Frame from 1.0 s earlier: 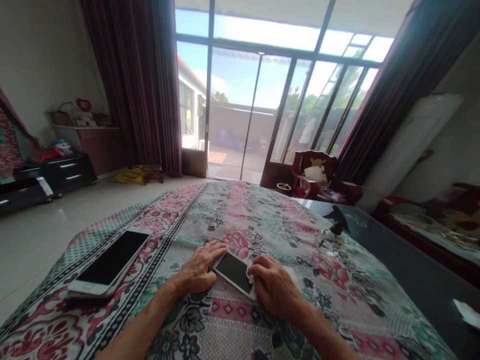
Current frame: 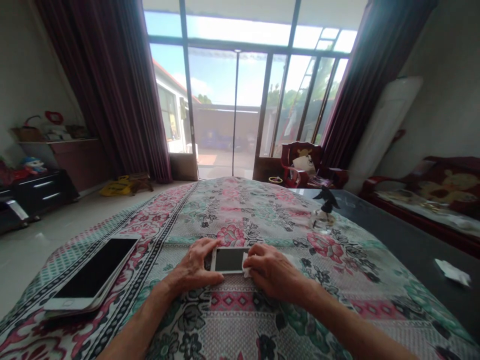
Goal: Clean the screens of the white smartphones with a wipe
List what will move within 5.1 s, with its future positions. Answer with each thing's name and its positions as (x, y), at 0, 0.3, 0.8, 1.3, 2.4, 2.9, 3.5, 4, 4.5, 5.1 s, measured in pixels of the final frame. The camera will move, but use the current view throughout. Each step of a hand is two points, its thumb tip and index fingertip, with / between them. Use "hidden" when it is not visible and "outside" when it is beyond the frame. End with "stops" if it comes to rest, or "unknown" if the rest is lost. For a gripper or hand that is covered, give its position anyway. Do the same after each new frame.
white cleaning wipe: (247, 265) (244, 265) (215, 266) (244, 267) (256, 268) (250, 268) (256, 252) (256, 259) (249, 249) (237, 253)
left hand: (216, 276)/(222, 242) (206, 276)/(221, 248) (208, 277)/(220, 247) (213, 277)/(222, 249) unknown
right hand: (253, 271)/(245, 273) (251, 272)/(247, 276) (219, 275)/(221, 277) (251, 272)/(246, 272) (265, 270)/(258, 274) (261, 271)/(254, 273) (262, 252)/(259, 258) (260, 259)/(262, 267) (251, 251)/(251, 257) (238, 255)/(237, 259)

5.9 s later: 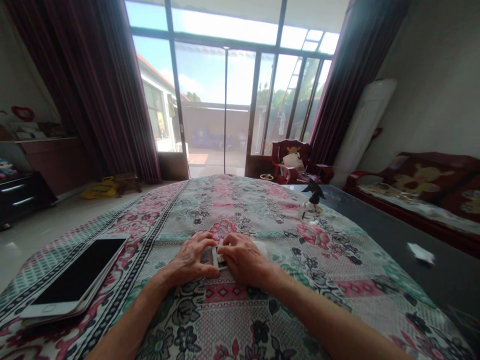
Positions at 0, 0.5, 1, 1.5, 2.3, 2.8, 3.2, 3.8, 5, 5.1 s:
white cleaning wipe: (220, 247) (217, 247) (215, 249) (219, 266) (215, 256) (252, 241) (228, 251) (234, 249) (248, 243) (247, 243)
right hand: (225, 257)/(221, 260) (225, 256)/(215, 252) (223, 257)/(213, 254) (230, 271)/(216, 276) (220, 262)/(214, 262) (253, 238)/(249, 241) (233, 256)/(223, 256) (240, 252)/(231, 252) (252, 243)/(247, 245) (250, 243)/(245, 245)

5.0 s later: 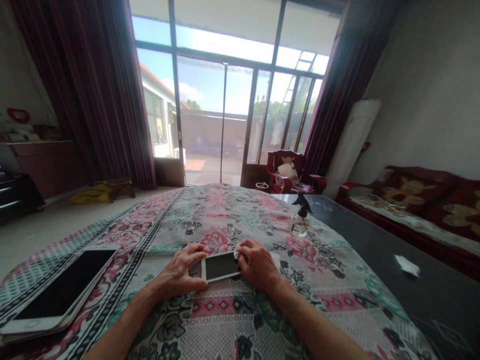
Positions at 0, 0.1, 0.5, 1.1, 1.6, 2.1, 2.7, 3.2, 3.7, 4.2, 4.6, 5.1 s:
white cleaning wipe: (238, 255) (237, 255) (224, 258) (207, 263) (234, 260) (242, 258) (213, 270) (250, 261) (240, 249) (243, 257) (240, 253) (233, 249)
left hand: (202, 285)/(209, 259) (201, 286)/(208, 259) (202, 285)/(200, 263) (202, 285)/(202, 262) (204, 287)/(210, 258) (203, 287)/(209, 261) (203, 287)/(209, 261) (201, 289)/(204, 266) (214, 294)/(223, 255) (216, 288)/(224, 255) (217, 285)/(223, 260) (217, 283)/(221, 256)
right hand: (241, 255)/(236, 258) (240, 256)/(235, 257) (227, 257)/(224, 258) (214, 262)/(210, 261) (238, 261)/(235, 261) (245, 258)/(244, 258) (218, 272)/(210, 275) (255, 260)/(247, 264) (243, 246)/(237, 244) (248, 256)/(242, 254) (245, 252)/(240, 250) (236, 248)/(232, 250)

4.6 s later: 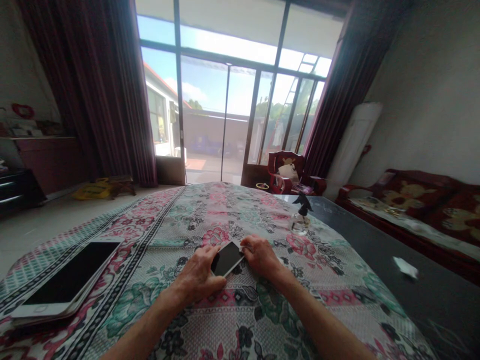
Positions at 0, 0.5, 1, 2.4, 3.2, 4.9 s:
white cleaning wipe: (241, 249) (235, 245) (248, 246) (234, 248) (229, 268) (227, 273)
left hand: (219, 278)/(224, 255) (219, 277)/(223, 251) (221, 277)/(218, 249) (216, 279)/(219, 242) (216, 280)/(218, 244) (215, 275)/(218, 239)
right hand: (246, 248)/(241, 246) (237, 244)/(233, 246) (251, 247)/(246, 250) (236, 244)/(232, 247) (230, 273)/(226, 273) (233, 271)/(227, 271)

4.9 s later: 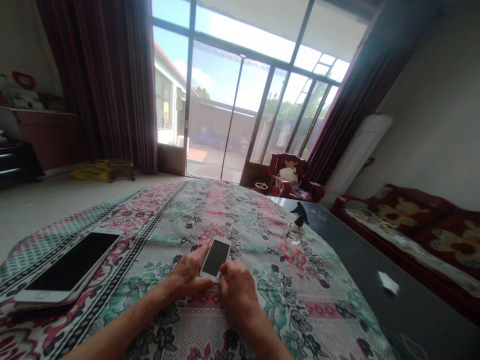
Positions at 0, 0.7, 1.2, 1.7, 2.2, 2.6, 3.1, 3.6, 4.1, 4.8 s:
small white smartphone: (215, 259) (215, 260) (216, 259) (215, 261) (217, 259) (216, 259) (217, 259) (219, 256) (220, 257) (217, 274)
white cleaning wipe: (221, 275) (230, 246) (222, 271) (226, 252) (228, 249) (224, 275) (227, 277) (238, 266) stops
left hand: (209, 277)/(215, 241) (203, 278)/(214, 244) (205, 278)/(217, 247) (204, 279)/(217, 245) (205, 279)/(217, 245) (206, 279)/(217, 251) (207, 279)/(217, 251) (215, 291)/(222, 259) (200, 269)/(210, 236) (210, 288)/(223, 251)
right hand: (226, 274)/(221, 273) (233, 244)/(229, 243) (228, 272)/(222, 272) (232, 250)/(228, 250) (232, 247)/(228, 249) (229, 276)/(223, 279) (233, 278)/(226, 280) (242, 268)/(236, 268) (242, 265)/(236, 266) (239, 266)/(232, 264)

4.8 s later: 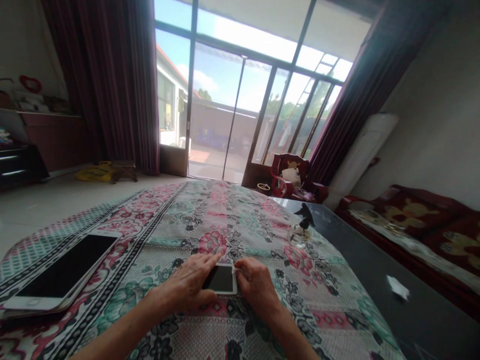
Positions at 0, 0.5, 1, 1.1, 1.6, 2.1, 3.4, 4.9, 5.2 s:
white cleaning wipe: (236, 270) (238, 289) (233, 267) (233, 272) (234, 282) (234, 281) (235, 288) (233, 261) (220, 281)
right hand: (242, 271)/(234, 268) (242, 290)/(234, 288) (238, 264)/(232, 264) (239, 269)/(233, 270) (238, 279)/(234, 288) (237, 278)/(234, 286) (241, 294)/(232, 297) (238, 261)/(234, 265) (225, 281)/(221, 288)

